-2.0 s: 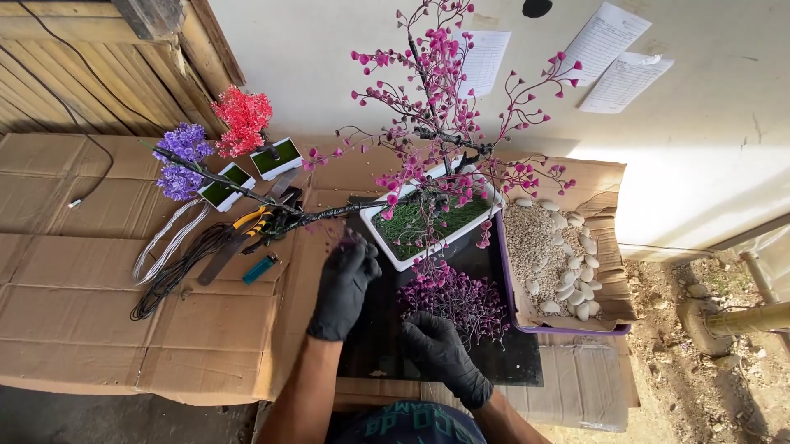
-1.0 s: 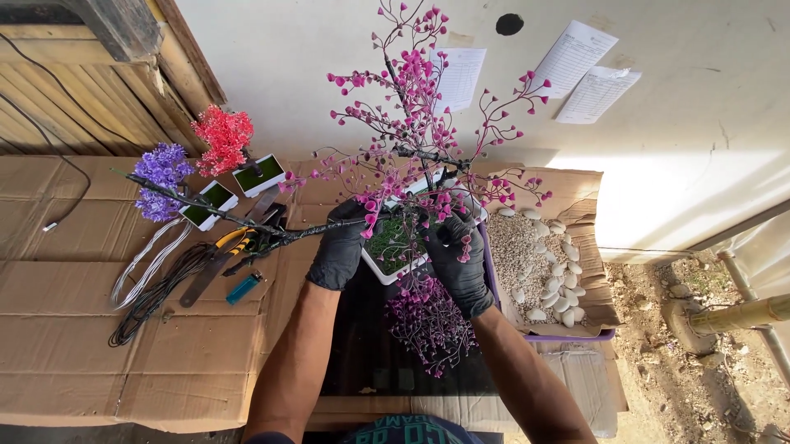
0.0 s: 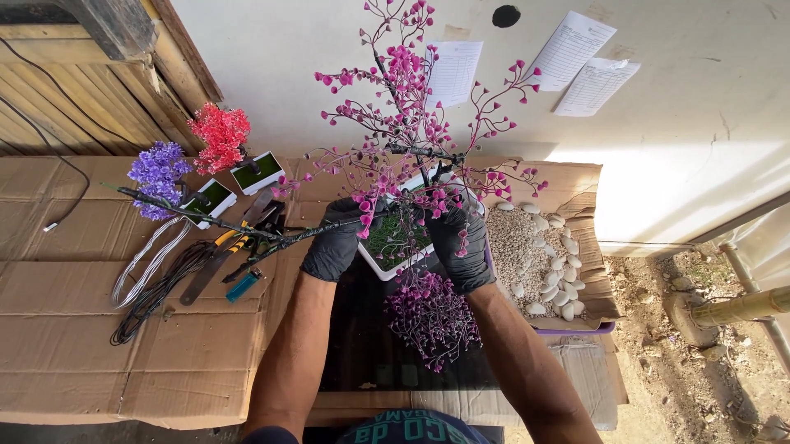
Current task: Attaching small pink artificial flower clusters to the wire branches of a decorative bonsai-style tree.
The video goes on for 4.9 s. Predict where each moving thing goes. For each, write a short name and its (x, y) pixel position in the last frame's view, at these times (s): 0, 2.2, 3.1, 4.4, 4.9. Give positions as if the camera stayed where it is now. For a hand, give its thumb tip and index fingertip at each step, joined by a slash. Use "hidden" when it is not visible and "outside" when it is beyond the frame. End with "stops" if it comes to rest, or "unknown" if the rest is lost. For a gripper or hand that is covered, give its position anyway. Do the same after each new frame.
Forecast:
left hand: (365, 207)/(367, 201) (357, 197)/(371, 188) (354, 225)/(355, 216) (359, 198)/(369, 198) (321, 198)/(333, 190)
right hand: (413, 195)/(430, 190) (414, 200)/(424, 180) (407, 207)/(420, 205) (448, 340)/(448, 329) (449, 344)/(450, 331)

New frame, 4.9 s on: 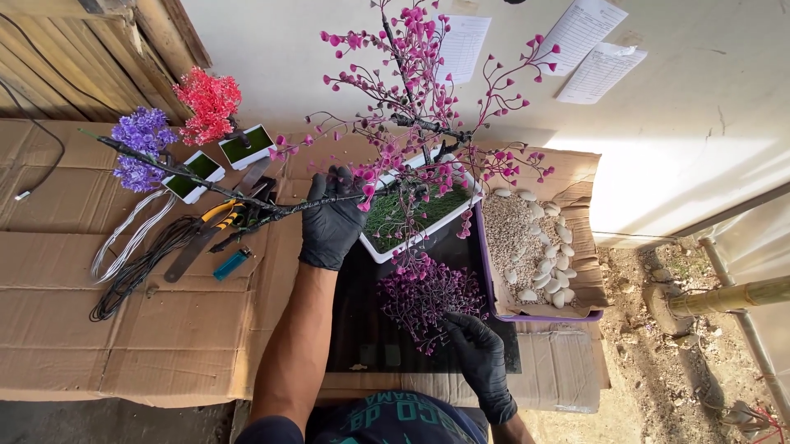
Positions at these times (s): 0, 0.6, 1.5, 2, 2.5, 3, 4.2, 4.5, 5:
small pink flower sprig: hidden hidden hidden (458, 295) (469, 278) (424, 299) (434, 324) (455, 237) (475, 222)
left hand: (320, 176)/(332, 169) (314, 156)/(339, 146) (334, 278)/(338, 273) (412, 318)/(414, 306) (436, 291)/(439, 274) (388, 322)/(392, 319) (346, 257)/(341, 245) (350, 196)/(341, 198) (357, 211)/(353, 212)
right hand: (445, 329)/(446, 317) (445, 320)/(447, 307) (427, 346)/(424, 332) (473, 295)/(475, 281) (518, 261)/(519, 256) (455, 297)/(448, 290) (394, 294)/(398, 303) (429, 236)/(434, 243) (439, 218)/(444, 219)

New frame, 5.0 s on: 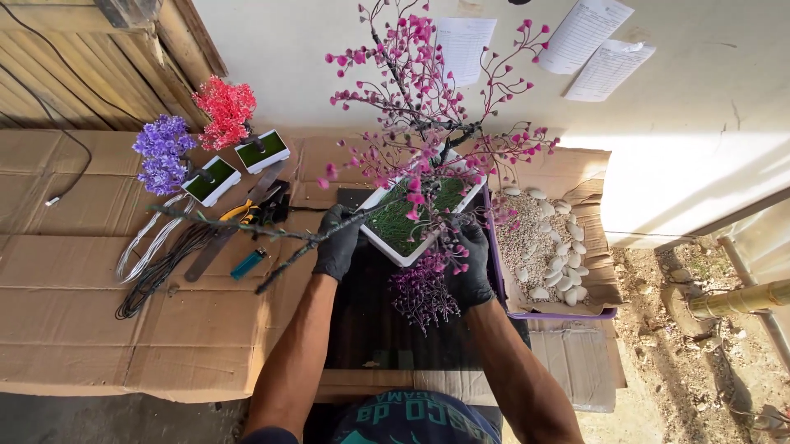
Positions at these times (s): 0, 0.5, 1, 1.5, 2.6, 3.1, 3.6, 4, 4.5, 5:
small pink flower sprig: (484, 222) (467, 242) (472, 318) (477, 294) (486, 297) (436, 324) (400, 284) (397, 282) (380, 275) (378, 279)
left hand: (368, 214)/(363, 215) (363, 222)/(354, 223) (396, 254)/(400, 257) (416, 284)/(417, 278) (420, 284)/(422, 281) (393, 264)/(393, 252) (389, 232)/(382, 204) (375, 231)/(372, 202) (388, 233)/(378, 207) (387, 233)/(378, 217)
right hand: (448, 219)/(453, 219) (459, 236)/(459, 236) (421, 290)/(436, 283) (415, 284)/(422, 288) (428, 289)/(429, 274) (415, 271)/(430, 258) (402, 227)/(403, 223) (402, 231)/(401, 228) (396, 233)/(390, 222) (393, 232)/(389, 229)

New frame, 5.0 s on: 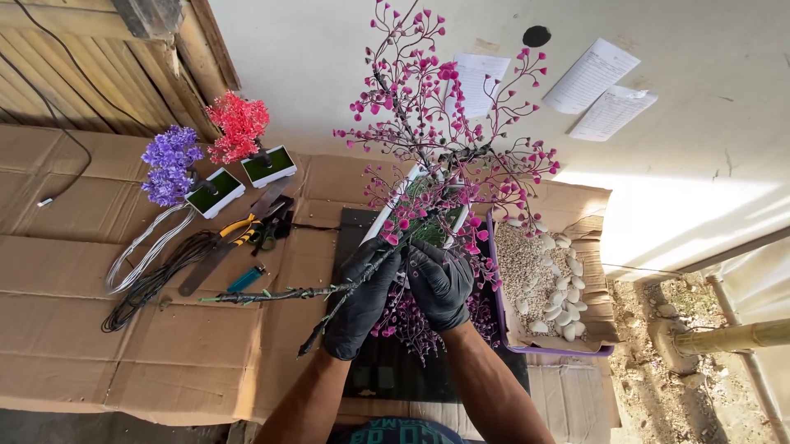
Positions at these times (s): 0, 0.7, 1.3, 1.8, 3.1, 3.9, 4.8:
small pink flower sprig: (393, 305) (394, 305) (393, 305) (394, 305) (406, 299) stops
right hand: (411, 258)/(406, 254) (414, 256)/(410, 252) (413, 253)/(411, 251) (411, 256)/(405, 247) (415, 240)/(415, 238) (415, 240)/(410, 236) (418, 291)/(429, 277)

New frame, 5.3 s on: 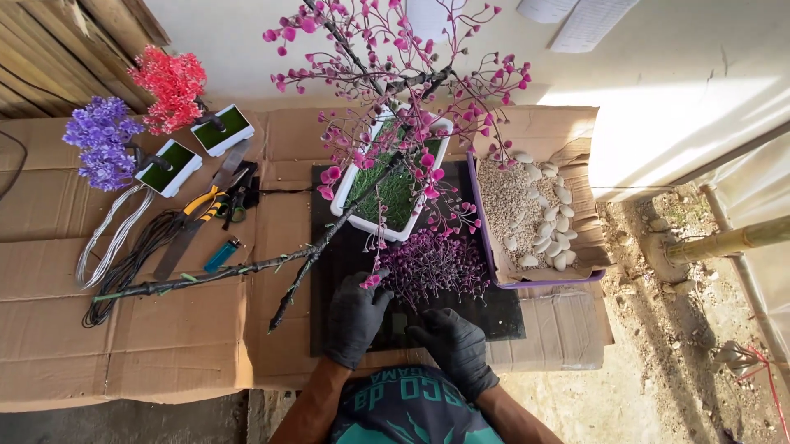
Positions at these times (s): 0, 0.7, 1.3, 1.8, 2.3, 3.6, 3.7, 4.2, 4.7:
small pink flower sprig: hidden hidden (341, 274) (275, 242) (265, 190) (263, 207) (263, 207) (259, 203) (256, 201)
left hand: (392, 293)/(385, 270) (391, 290)/(390, 280) (379, 308)/(379, 299) (322, 261)/(329, 261) (308, 220)/(306, 210) (301, 221)/(330, 207) (305, 225)/(332, 208) (300, 210)/(312, 193) (302, 215)/(307, 199)
right hand: (413, 331)/(424, 318) (443, 316)/(439, 319) (386, 305)/(384, 320) (371, 280)/(370, 291) (393, 284)/(386, 286) (405, 222)/(401, 208) (397, 223)/(395, 204) (380, 209)/(371, 188) (376, 203)/(366, 181)

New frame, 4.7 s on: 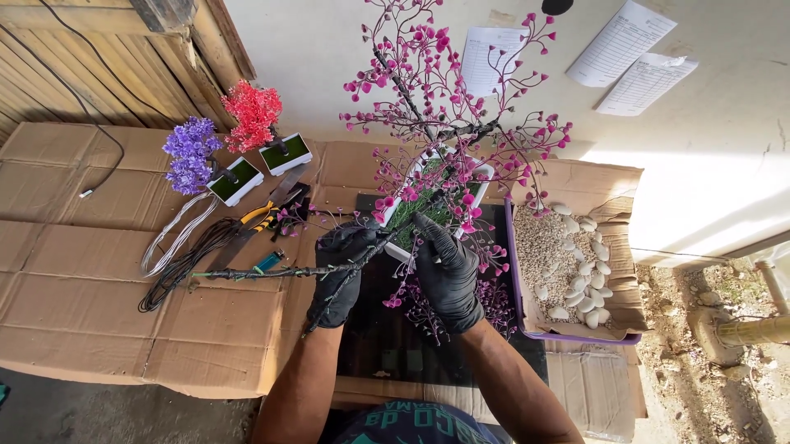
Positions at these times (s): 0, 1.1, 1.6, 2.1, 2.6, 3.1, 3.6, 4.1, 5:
small pink flower sprig: (309, 218) (307, 235) (310, 224) (312, 219) (323, 220) stops
left hand: (347, 237)/(353, 223) (346, 236)/(363, 220) (378, 244)/(385, 220) (369, 239)/(373, 225) (405, 305)/(408, 287) (420, 325)/(417, 297) (440, 318)/(435, 287) (436, 319)/(443, 314) (415, 314)/(418, 300)
right hand: (419, 234)/(413, 212) (415, 239)/(413, 213) (415, 243)/(415, 211) (424, 290)/(443, 258) (431, 350)/(442, 338) (453, 334)/(452, 338) (463, 328)/(458, 333) (460, 339)/(462, 336) (473, 350)/(474, 348)

